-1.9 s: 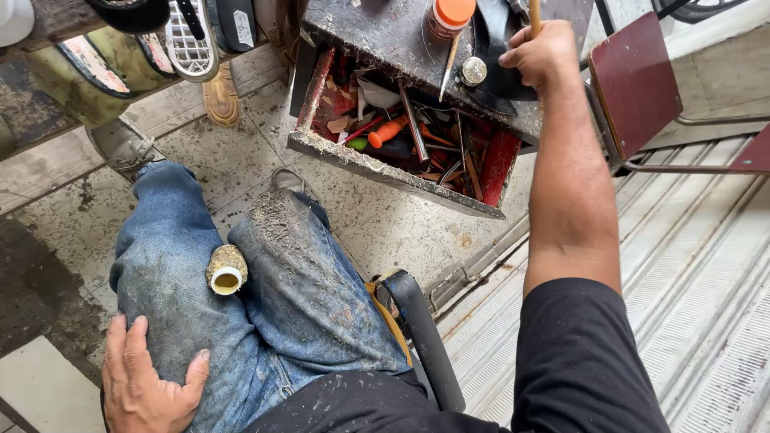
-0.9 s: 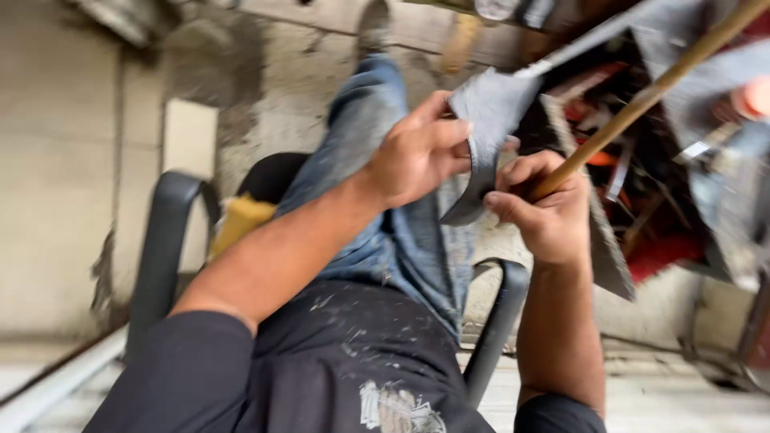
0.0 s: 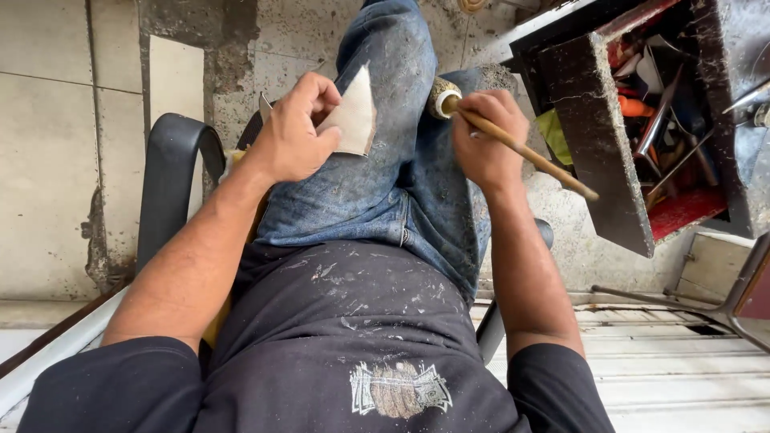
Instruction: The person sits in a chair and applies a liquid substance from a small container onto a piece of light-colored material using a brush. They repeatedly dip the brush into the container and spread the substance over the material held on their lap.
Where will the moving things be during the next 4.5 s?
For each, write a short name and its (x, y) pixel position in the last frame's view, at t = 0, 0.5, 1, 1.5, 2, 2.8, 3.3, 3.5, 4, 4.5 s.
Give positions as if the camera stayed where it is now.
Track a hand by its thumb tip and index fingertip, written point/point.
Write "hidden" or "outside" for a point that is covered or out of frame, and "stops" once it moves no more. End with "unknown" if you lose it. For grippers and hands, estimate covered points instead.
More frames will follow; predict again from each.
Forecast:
long wooden-handled brush: (520, 148) (582, 131) (627, 183) (608, 167) (570, 108) (556, 73) (546, 126) (577, 145) (600, 164) (623, 120)
curved cream and black leather piece: (337, 120) (359, 99) (378, 127) (389, 154) (370, 106) (371, 107) (367, 98) (380, 99) (389, 119) (388, 173)
left hand: (332, 131)/(334, 106) (355, 93)/(369, 73) (373, 117)/(407, 111) (394, 145)/(415, 141) (371, 97)/(388, 81) (371, 98)/(382, 84) (366, 91)/(380, 82) (382, 85)/(399, 71) (392, 105)/(412, 84) (394, 160)/(428, 130)
right hand: (461, 107)/(457, 107) (524, 123)/(531, 121) (544, 183)/(566, 176) (491, 166)/(510, 168) (438, 97)/(450, 98) (432, 74)/(439, 76) (408, 158)/(412, 159) (463, 128)/(468, 136) (488, 151)/(503, 156) (526, 100)/(550, 103)

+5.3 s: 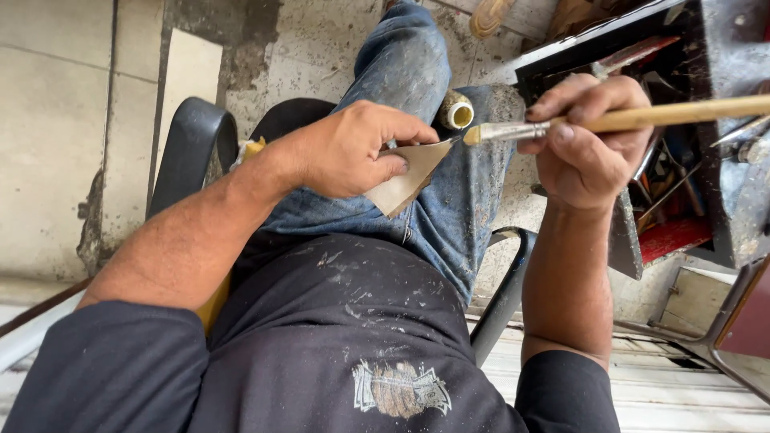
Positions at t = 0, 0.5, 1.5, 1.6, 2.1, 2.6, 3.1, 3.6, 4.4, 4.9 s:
long wooden-handled brush: (632, 119) (606, 153) (592, 155) (610, 146) (595, 187) (461, 55) (475, 78) (614, 144) (587, 163) (578, 204)
curved cream and black leather piece: (403, 178) (400, 167) (410, 144) (412, 145) (409, 114) (394, 69) (403, 95) (331, 80) (358, 74) (372, 62)
left hand: (403, 164)/(441, 148) (393, 153)/(422, 149) (415, 135)/(432, 112) (413, 131)/(430, 114) (408, 103)/(425, 79) (382, 7)/outside (387, 137)/(382, 107) (359, 105)/(367, 85) (382, 103)/(388, 79) (406, 101)/(412, 73)
right hand: (556, 126)/(575, 124) (525, 165)/(539, 165) (494, 192)/(506, 188) (552, 158)/(572, 151) (505, 194)/(513, 193) (392, 149)/(412, 139) (405, 146)/(422, 125) (532, 126)/(532, 129) (556, 162)/(543, 154) (473, 192)/(483, 194)

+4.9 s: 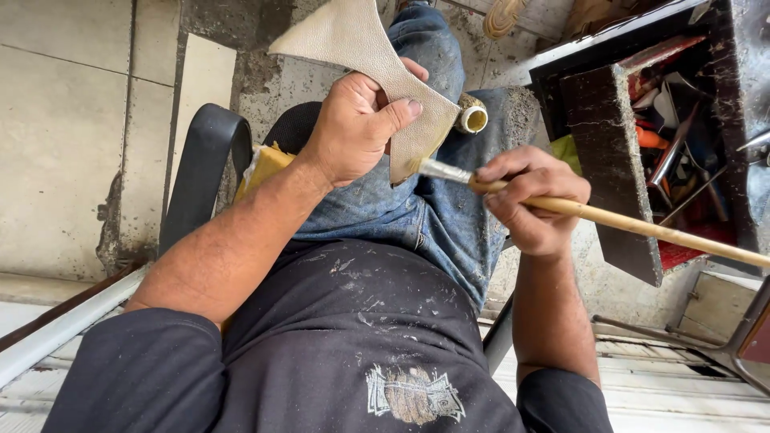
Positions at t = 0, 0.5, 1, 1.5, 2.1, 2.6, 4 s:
long wooden-handled brush: (596, 214) (618, 186) (582, 216) (603, 190) (587, 199) (574, 160) (559, 239)
curved cream and black leather piece: (385, 70) (389, 78) (379, 72) (382, 88) (379, 85) (372, 93) (365, 68)
left hand: (419, 108)/(425, 81) (421, 119)/(432, 100) (410, 106)/(405, 63) (409, 135)/(419, 105) (400, 130)/(412, 104) (396, 140)/(400, 89) (391, 112)/(361, 118)
right hand: (486, 200)/(496, 202) (534, 173)/(545, 175) (496, 187)/(501, 195) (530, 169)/(535, 179) (490, 199)/(495, 200) (489, 150)/(504, 150) (453, 230)/(451, 238)

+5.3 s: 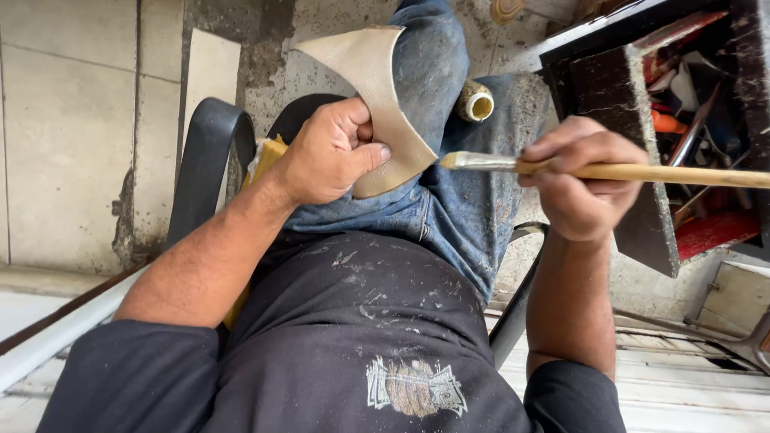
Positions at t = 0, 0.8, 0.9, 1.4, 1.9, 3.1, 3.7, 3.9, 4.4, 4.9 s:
long wooden-handled brush: (616, 172) (597, 181) (592, 195) (644, 191) (653, 96) outside outside outside outside outside
curved cream and black leather piece: (380, 102) (382, 63) (386, 59) (401, 67) (494, 123) outside outside stops
left hand: (387, 151)/(394, 137) (406, 115)/(392, 110) (408, 111)/(391, 107) (423, 115)/(421, 87) (465, 184)/(475, 159) (352, 77)/(356, 66) (384, 77)/(351, 21) (377, 82)/(339, 30) (392, 83)/(371, 32) (499, 134)/(512, 109)
right hand: (542, 169)/(548, 171) (528, 165)/(540, 166) (494, 183)/(505, 191) (569, 165)/(587, 169) (555, 197)/(566, 185) outside outside outside outside outside

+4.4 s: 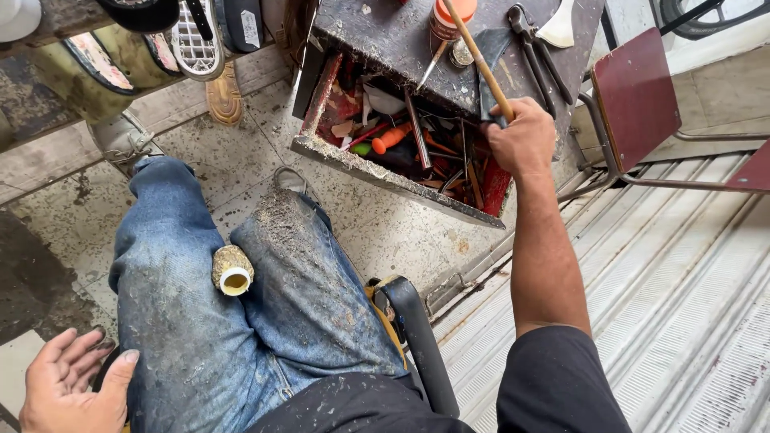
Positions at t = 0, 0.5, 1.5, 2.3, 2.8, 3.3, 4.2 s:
long wooden-handled brush: (480, 63) (668, 171) (373, 402) (313, 367) outside (325, 279) outside
curved cream and black leather piece: (488, 75) (532, 146) outside outside outside outside outside
left hand: (133, 347)/(68, 335) (234, 349)/(225, 322) outside outside outside outside/(113, 428) outside
right hand: (487, 124)/(490, 113) (542, 193)/(554, 181) (261, 413)/(281, 416) (242, 399)/(266, 369) outside (236, 297)/(240, 297) outside

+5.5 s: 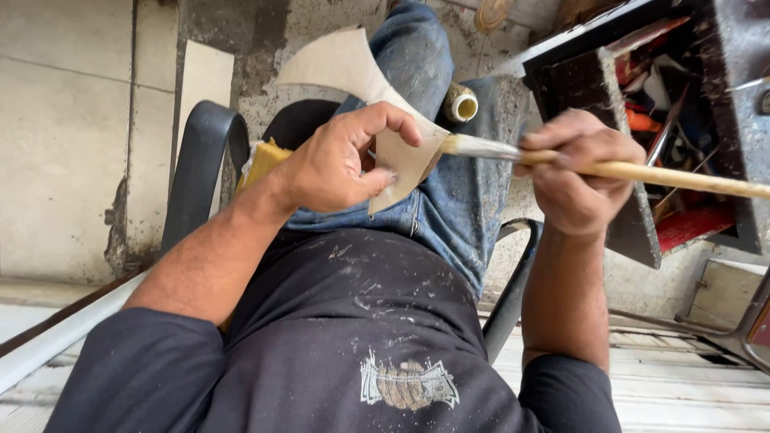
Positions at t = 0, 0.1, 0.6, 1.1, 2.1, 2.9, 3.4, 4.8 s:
long wooden-handled brush: (614, 170) (621, 155) (618, 176) (595, 202) (583, 196) (560, 232) (589, 184) (629, 164)
curved cream and black leather piece: (380, 96) (383, 97) (381, 102) (374, 92) (369, 87) (350, 69) (359, 73) (382, 106)
left hand: (387, 172)/(415, 146) (387, 176)/(412, 150) (380, 172)/(415, 152) (384, 167)/(412, 135) (390, 159)/(407, 123) (396, 133)/(402, 92) (402, 140)/(403, 98) (387, 176)/(408, 143)
right hand: (540, 169)/(553, 168) (543, 145)/(550, 140) (537, 177)/(541, 180) (498, 190)/(498, 202) (485, 194)/(498, 201) (451, 231)/(447, 241) (530, 168)/(540, 174) (550, 149)/(567, 142)

